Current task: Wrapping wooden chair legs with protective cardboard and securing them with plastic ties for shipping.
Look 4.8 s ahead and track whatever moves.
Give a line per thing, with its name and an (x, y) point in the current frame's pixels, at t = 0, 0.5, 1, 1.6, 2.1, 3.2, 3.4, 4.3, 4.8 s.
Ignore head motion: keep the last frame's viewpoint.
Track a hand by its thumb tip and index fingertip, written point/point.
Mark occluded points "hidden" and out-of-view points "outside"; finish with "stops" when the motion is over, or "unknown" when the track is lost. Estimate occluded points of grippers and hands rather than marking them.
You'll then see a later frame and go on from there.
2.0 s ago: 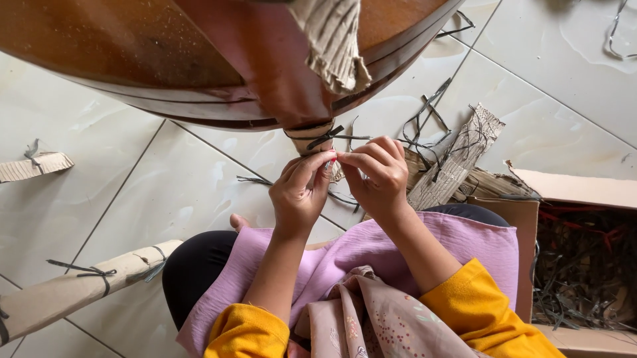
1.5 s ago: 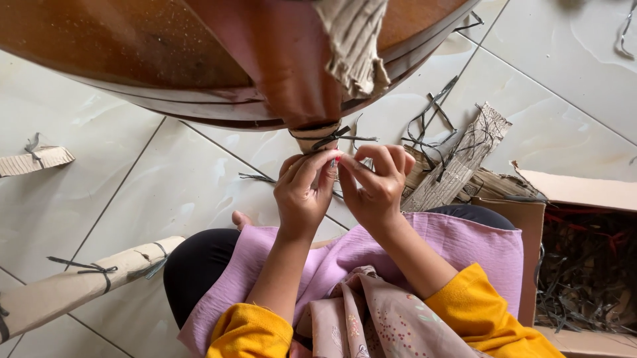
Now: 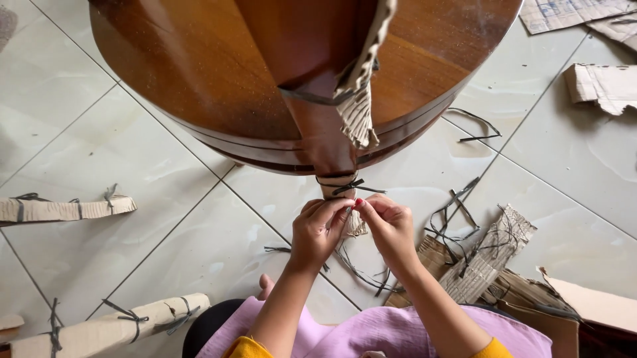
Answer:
left hand: (347, 206)/(353, 204) (348, 202)/(353, 200) (346, 205)/(354, 202) (349, 207)/(353, 202) (353, 206)/(355, 198) (351, 205)/(352, 195) (348, 204)/(346, 197) (349, 209)/(329, 197) (346, 211)/(319, 195)
right hand: (356, 202)/(353, 218) (352, 208)/(349, 206) (351, 204)/(355, 198) (358, 205)/(353, 207) (357, 204)/(350, 213) (357, 200)/(354, 200) (356, 200)/(354, 200) (356, 202)/(356, 203) (352, 204)/(349, 203)

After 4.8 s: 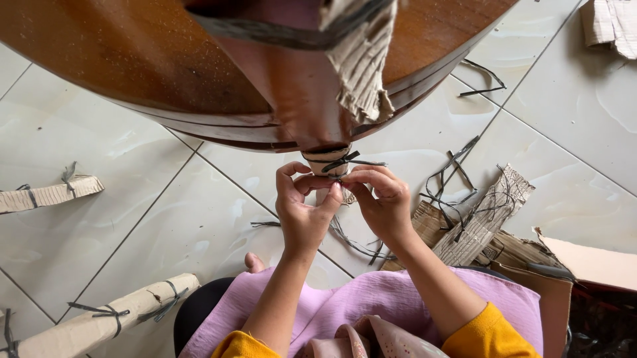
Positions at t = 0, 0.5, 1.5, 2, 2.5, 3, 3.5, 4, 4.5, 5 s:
frayed gray plastic tie: hidden hidden (373, 199) (372, 196) (379, 178) (382, 185) (372, 246) (360, 246) stops
black plastic tie: hidden hidden (453, 165) (453, 165) (453, 165) (453, 165) (453, 165) (453, 165) (409, 175) (414, 198)
long dark plastic tie: (451, 161) (451, 161) (451, 161) (451, 161) (451, 161) (451, 161) (451, 161) (451, 161) (439, 153) (420, 158)
left hand: (340, 188)/(310, 170) (329, 185)/(304, 187) (319, 234)/(317, 219) (319, 234)/(318, 220) (316, 230)/(314, 217) (360, 213)/(356, 192) (364, 253)/(365, 242) (370, 254)/(379, 239) (359, 254)/(364, 238) (338, 244)/(339, 226)
right hand: (347, 179)/(344, 178) (358, 166)/(353, 171) (392, 209)/(391, 207) (377, 206)/(379, 205) (390, 178)/(385, 172) (385, 179)/(386, 174) (405, 241)/(406, 244) (394, 218)/(412, 208) (417, 182)/(412, 167) (426, 170)/(426, 152)

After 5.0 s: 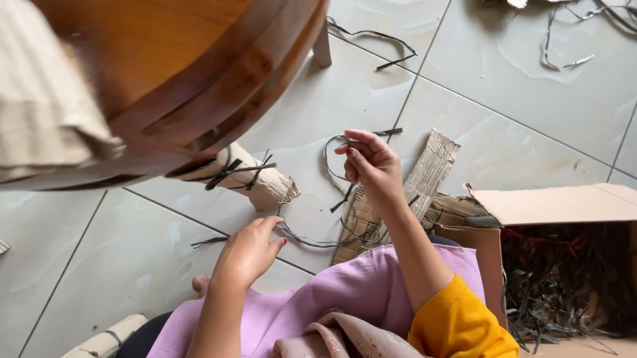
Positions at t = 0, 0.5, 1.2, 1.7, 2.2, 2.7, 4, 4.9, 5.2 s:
black plastic tie: (348, 179) (324, 206) (322, 247) (250, 254) stops
long dark plastic tie: (343, 139) (351, 130) (338, 132) (312, 131) (286, 160) (283, 165) (277, 193) (284, 201) (287, 193)
left hand: (282, 241)/(281, 221) (324, 216)/(332, 220) (310, 252)/(307, 231) (252, 221)/(244, 207) (235, 156)/(235, 138) (235, 188)/(242, 201) (284, 202)/(284, 197) (280, 210)/(284, 207) (270, 200)/(280, 205)
right hand: (351, 150)/(347, 132) (325, 174)/(318, 171) (329, 209)/(341, 190) (320, 153)/(307, 151) (275, 145)/(275, 142) (298, 168)/(291, 167) (275, 196)/(282, 193) (292, 187)/(296, 197) (311, 176)/(314, 187)

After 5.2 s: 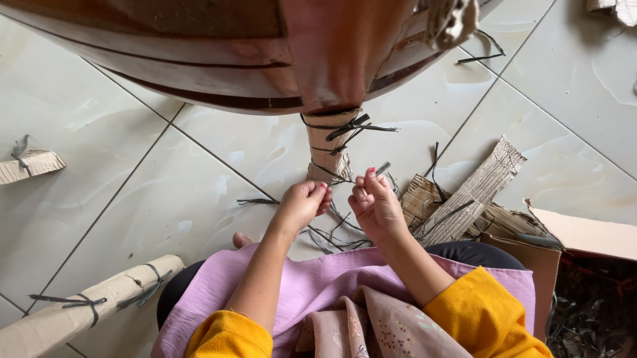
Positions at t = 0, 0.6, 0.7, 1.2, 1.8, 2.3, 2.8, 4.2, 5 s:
long dark plastic tie: (340, 180) (328, 167) (331, 166) (337, 168) (346, 175) (345, 176) (337, 176) (340, 176) (336, 180)
left hand: (321, 184)/(329, 191) (276, 160)/(286, 173) (285, 161)/(295, 175) (338, 170)/(333, 173) (344, 171)/(338, 172) (341, 175)/(333, 173) (336, 173)/(331, 176) (332, 183)/(332, 175) (324, 184)/(323, 185)
right hand: (371, 167)/(371, 179) (355, 155)/(364, 158) (355, 150)/(364, 155) (357, 154)/(365, 157) (353, 195)/(364, 191) (355, 172)/(354, 169) (341, 182)/(341, 176) (346, 176)/(345, 165) (348, 180)/(344, 177)

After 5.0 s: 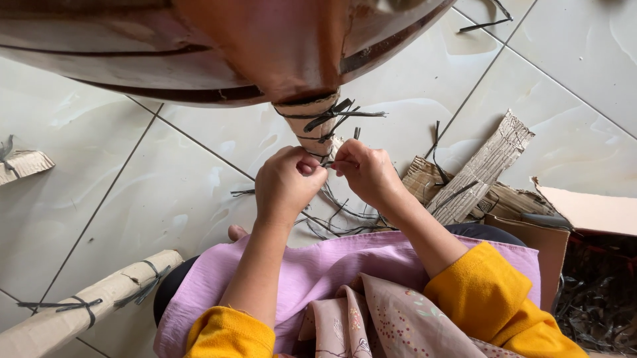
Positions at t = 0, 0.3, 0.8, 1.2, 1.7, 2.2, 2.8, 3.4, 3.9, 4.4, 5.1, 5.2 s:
round wooden chair: (234, 40) (234, 40) (234, 40) (234, 40) (206, 4) outside outside outside outside outside outside outside
short black plastic tie: (323, 138) (323, 138) (323, 138) (323, 138) (323, 138) (302, 162) (189, 195) (185, 192) (159, 204) (139, 184) (54, 171) (99, 153)
long dark plastic tie: (327, 164) (326, 159) (324, 155) (327, 155) hidden hidden hidden (222, 215) (208, 223) (182, 214) (90, 187) (128, 171)
left hand: (315, 170)/(313, 170) (306, 172)/(303, 173) (307, 169)/(301, 171) (289, 178)/(280, 151) (340, 164)/(304, 126) (323, 155)/(280, 132) (206, 177)/(112, 176) (345, 199)/(333, 193) (307, 153)/(305, 135) (293, 162)/(298, 167) (221, 160)/(63, 177) (272, 188)/(200, 172)
right hand: (340, 164)/(336, 161) (343, 160)/(342, 163) (349, 136)/(346, 142) (356, 154)/(357, 114) (321, 159)/(322, 124) (294, 185)/(290, 157) (235, 225)/(232, 210) (345, 122)/(372, 75) (345, 138)/(366, 117) (338, 144)/(364, 130) (272, 166)/(312, 139) (275, 160)/(314, 138)

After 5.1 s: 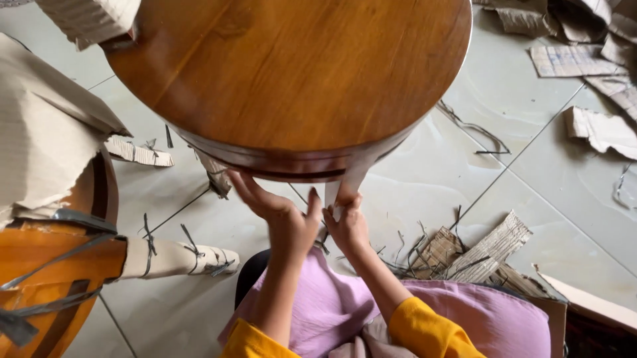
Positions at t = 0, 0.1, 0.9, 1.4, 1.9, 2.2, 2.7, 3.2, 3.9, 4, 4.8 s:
round wooden chair: (289, 70) (297, 75) (271, 144) stops
thin black plastic tie: hidden hidden (351, 241) (372, 237) (377, 216) (369, 200) (369, 218) hidden hidden hidden hidden
gray-green plastic strip: hidden hidden hidden hidden hidden hidden hidden (443, 235) (488, 231) (485, 223) (480, 281)
left hand: (315, 189)/(250, 170) (330, 221)/(292, 196) (348, 301)/(355, 276) (355, 291)/(350, 288) (378, 204)/(378, 206) (364, 191)/(369, 195) (359, 201)/(361, 198) (433, 240)/(444, 229) (479, 219)/(478, 217) (471, 204)/(468, 204) (452, 244)/(448, 235)
right hand: (324, 210)/(356, 199) (327, 208)/(356, 199) (356, 245)/(356, 239) (366, 250)/(370, 245) (382, 240)/(384, 237) (405, 234)/(407, 225) (381, 233)/(379, 233) (449, 265)/(449, 259) (492, 243)/(491, 233) (504, 246)/(499, 240) (480, 284)/(479, 284)

